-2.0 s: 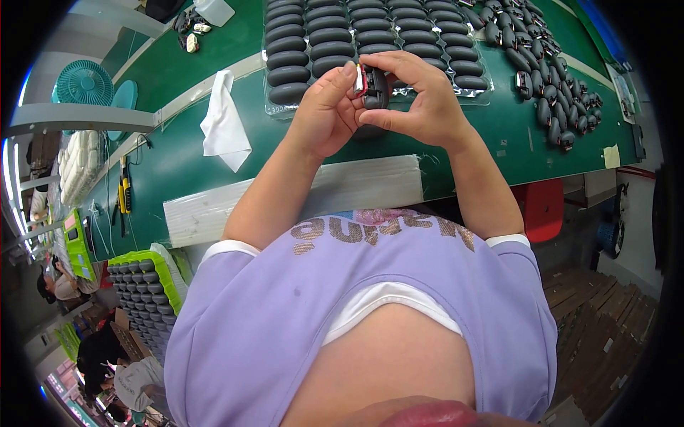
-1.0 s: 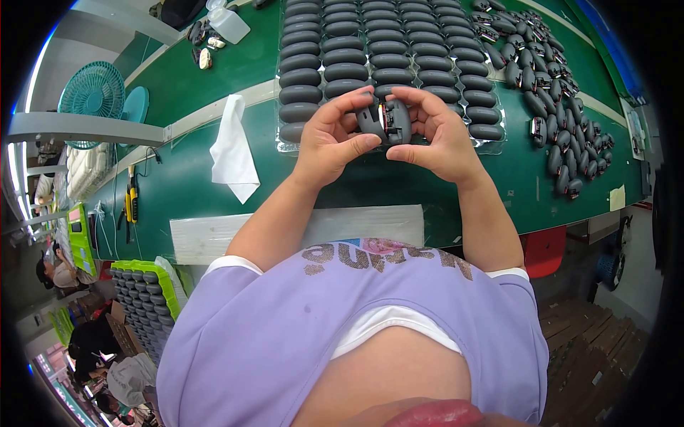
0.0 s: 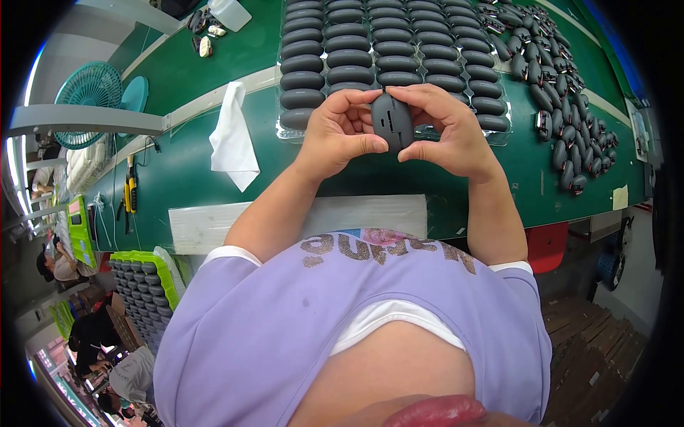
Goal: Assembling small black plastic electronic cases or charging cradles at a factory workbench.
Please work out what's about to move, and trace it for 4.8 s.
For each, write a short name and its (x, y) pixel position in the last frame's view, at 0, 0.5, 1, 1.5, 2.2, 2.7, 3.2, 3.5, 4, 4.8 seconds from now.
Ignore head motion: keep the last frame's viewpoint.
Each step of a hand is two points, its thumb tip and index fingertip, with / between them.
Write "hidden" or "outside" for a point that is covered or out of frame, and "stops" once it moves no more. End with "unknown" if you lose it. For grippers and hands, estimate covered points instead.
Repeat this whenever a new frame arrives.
dark gray case lid with electronics insert: (401, 122) (383, 101) (417, 119) (416, 150) (383, 108) (390, 98) (382, 126) (382, 113) (378, 110) (376, 106)
dark gray case bottom shell: (383, 122) (370, 112) (400, 116) (403, 151) (381, 117) (379, 116) (384, 137) (385, 124) (378, 119) (375, 116)
left hand: (386, 147)/(378, 95) (383, 122)/(367, 75) (394, 128)/(387, 116) (430, 187)/(398, 97) (388, 127)/(374, 94) (383, 126)/(367, 85) (375, 125)/(372, 114) (382, 130)/(377, 112) (382, 127)/(371, 102) (382, 125)/(372, 103)
right hand: (403, 158)/(392, 92) (392, 135)/(388, 87) (431, 81)/(401, 88) (434, 83)/(406, 130) (388, 121)/(387, 98) (399, 106)/(391, 109) (398, 124)/(388, 113) (394, 122)/(386, 109) (391, 133)/(382, 93) (406, 100)/(390, 98)

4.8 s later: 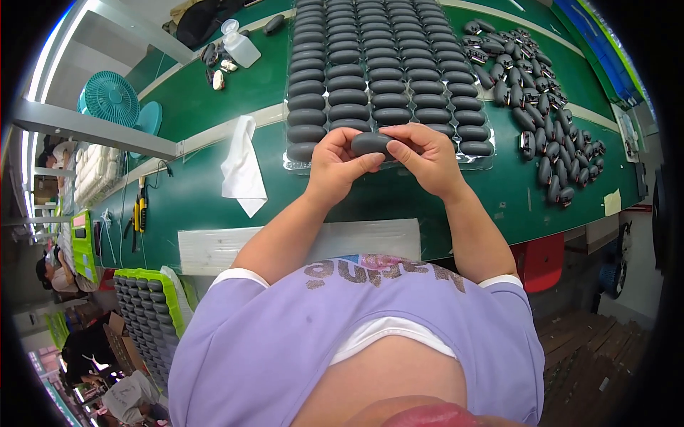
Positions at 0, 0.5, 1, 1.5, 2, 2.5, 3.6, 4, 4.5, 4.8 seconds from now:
dark gray case lid with electronics insert: (372, 142) (342, 62) stops
dark gray case bottom shell: (371, 151) (341, 70) hidden hidden hidden hidden hidden hidden hidden hidden
dark gray case lid with electronics insert: hidden hidden hidden (483, 81) (495, 68) (413, 128) (413, 137) (411, 152) (408, 141) (408, 145)
left hand: (378, 159)/(369, 139) (343, 67)/(331, 53) (356, 66)/(357, 60) (436, 196)/(440, 192) (427, 170)/(426, 154) (404, 142)/(400, 131) (404, 146)/(399, 131) (413, 164)/(407, 136) (390, 127)/(415, 132) (388, 130)/(413, 134)
right hand: (398, 136)/(384, 135) (399, 131)/(394, 125) (393, 139)/(393, 131) (489, 87)/(481, 71) (502, 72)/(497, 62) (423, 138)/(420, 116) (421, 146)/(420, 124) (424, 144)/(414, 133) (414, 142)/(416, 110) (404, 173)/(411, 117)

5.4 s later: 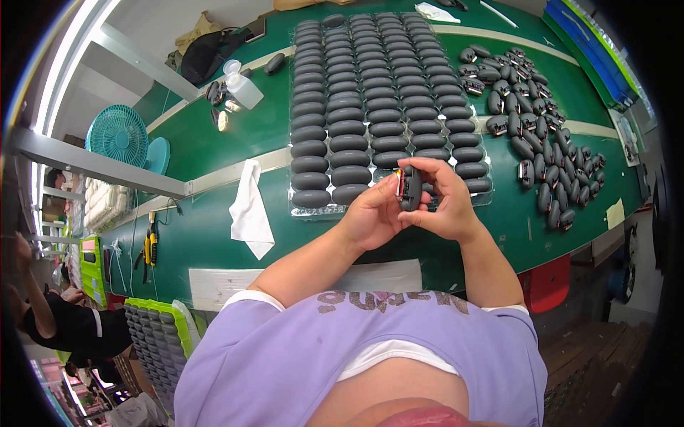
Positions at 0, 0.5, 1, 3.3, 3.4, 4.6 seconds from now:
dark gray case lid with electronics insert: (408, 188) (421, 172) (423, 163) (422, 158) (422, 158) (417, 177)
dark gray case bottom shell: (395, 196) (395, 196) (395, 196) (395, 196) (395, 196) (397, 179)
left hand: (391, 176)/(415, 176) (388, 160)/(402, 160) (337, 93)/(343, 84) (344, 84)/(340, 74) (345, 85)/(342, 74) (396, 202)/(392, 151)
right hand: (403, 218)/(409, 163) (414, 203)/(424, 145) (414, 188)/(427, 137) (415, 179)/(428, 135) (415, 179)/(428, 135) (411, 207)/(413, 148)

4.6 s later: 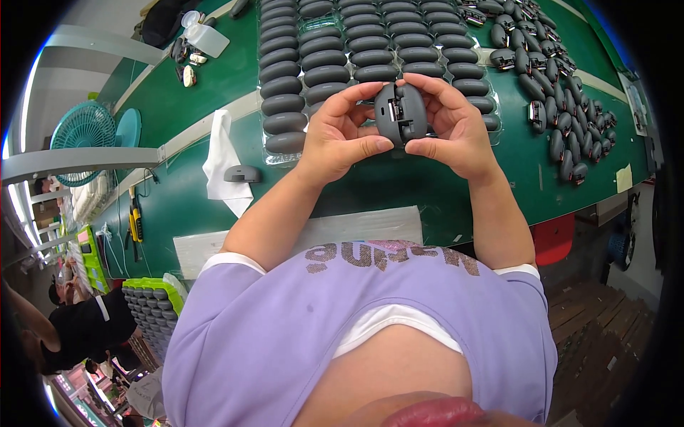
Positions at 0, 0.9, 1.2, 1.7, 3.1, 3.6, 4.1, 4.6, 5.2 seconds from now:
dark gray case lid with electronics insert: (411, 113) (395, 111) (399, 105) (410, 156) (395, 113) (393, 114) (397, 111) (395, 126) (362, 61)
dark gray case bottom shell: (386, 115) (393, 125) (403, 120) (396, 152) (394, 136) (394, 131) (389, 125) (389, 137) (360, 71)
left hand: (388, 144)/(379, 84) (391, 138)/(379, 92) (401, 143)/(383, 102) (423, 173)/(394, 102) (394, 145)/(373, 87) (381, 123)/(381, 119) (398, 140)/(390, 118) (399, 141)/(381, 105) (365, 80)/(349, 44)
right hand: (407, 149)/(405, 79) (403, 146)/(397, 93) (425, 105)/(403, 83) (417, 98)/(390, 131) (418, 106)/(404, 122) (402, 122)/(398, 121) (406, 122)/(400, 114) (409, 119)/(397, 111) (417, 107)/(400, 93)

